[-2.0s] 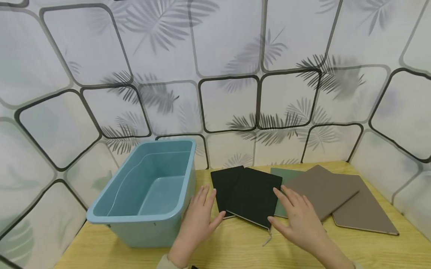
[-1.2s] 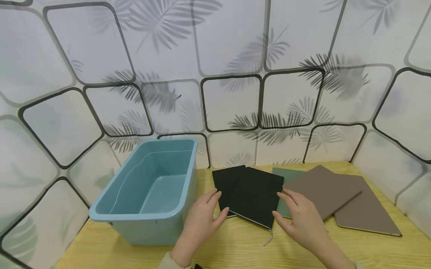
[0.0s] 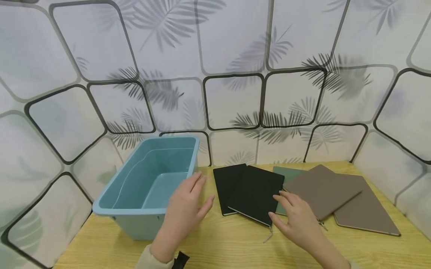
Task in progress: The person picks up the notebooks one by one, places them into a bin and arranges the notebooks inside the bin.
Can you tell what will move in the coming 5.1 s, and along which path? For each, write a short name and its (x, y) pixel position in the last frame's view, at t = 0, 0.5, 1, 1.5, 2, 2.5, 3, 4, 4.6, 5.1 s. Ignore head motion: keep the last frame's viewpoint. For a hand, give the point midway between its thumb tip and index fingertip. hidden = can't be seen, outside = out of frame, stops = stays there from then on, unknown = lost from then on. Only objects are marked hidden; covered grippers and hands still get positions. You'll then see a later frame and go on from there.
left hand: (210, 186) (186, 183) (158, 180) (134, 179) (123, 179) (119, 178) (113, 179) (123, 188) (129, 194) (136, 196)

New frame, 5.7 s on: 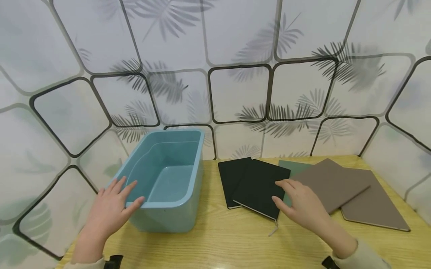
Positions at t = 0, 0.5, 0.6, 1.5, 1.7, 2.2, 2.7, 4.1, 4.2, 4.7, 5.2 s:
right hand: (273, 191) (273, 191) (274, 192) (275, 199) (275, 199) (277, 198) (281, 200) (309, 201) (309, 201) (314, 201) (326, 199)

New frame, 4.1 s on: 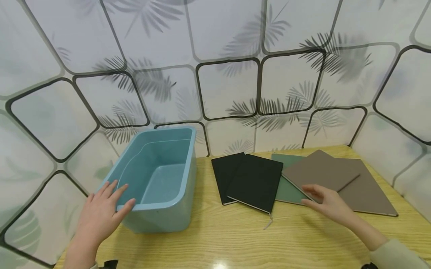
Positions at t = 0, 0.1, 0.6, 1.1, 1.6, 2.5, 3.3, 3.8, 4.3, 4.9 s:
right hand: (301, 194) (302, 194) (306, 194) (317, 191) (323, 191) (329, 195) stops

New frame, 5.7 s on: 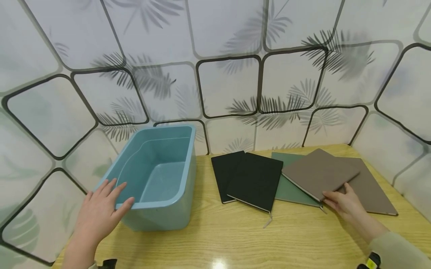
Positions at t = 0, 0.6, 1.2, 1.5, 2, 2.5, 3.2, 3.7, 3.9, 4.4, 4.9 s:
brown notebook: (321, 173) (321, 173) (320, 173) (322, 172) (319, 172) (313, 170) (299, 168) (285, 166) (279, 166) (268, 164) (252, 159)
right hand: (335, 188) (336, 185) (336, 184) (339, 181) (340, 179) (337, 177) (325, 174) (314, 172) (309, 172) (298, 170) (282, 164)

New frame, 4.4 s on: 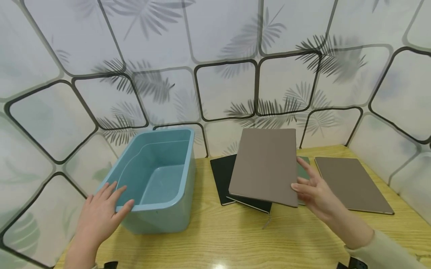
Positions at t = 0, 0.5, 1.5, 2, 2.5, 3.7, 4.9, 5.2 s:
brown notebook: (265, 164) (250, 160) (222, 153) (206, 150) (190, 150) (161, 155) (157, 166) (168, 181)
right hand: (294, 170) (279, 165) (249, 157) (233, 152) (216, 151) (182, 150) (172, 157) (176, 158)

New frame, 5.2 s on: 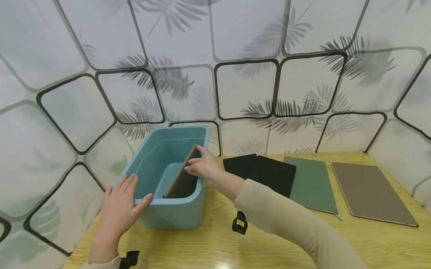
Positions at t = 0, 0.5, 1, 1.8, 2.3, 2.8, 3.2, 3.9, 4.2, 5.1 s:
brown notebook: (184, 178) (184, 177) (177, 183) stops
right hand: (193, 155) (194, 155) (197, 155) (214, 153) (230, 156) (245, 160) (256, 163) (269, 167) (271, 171) (277, 181)

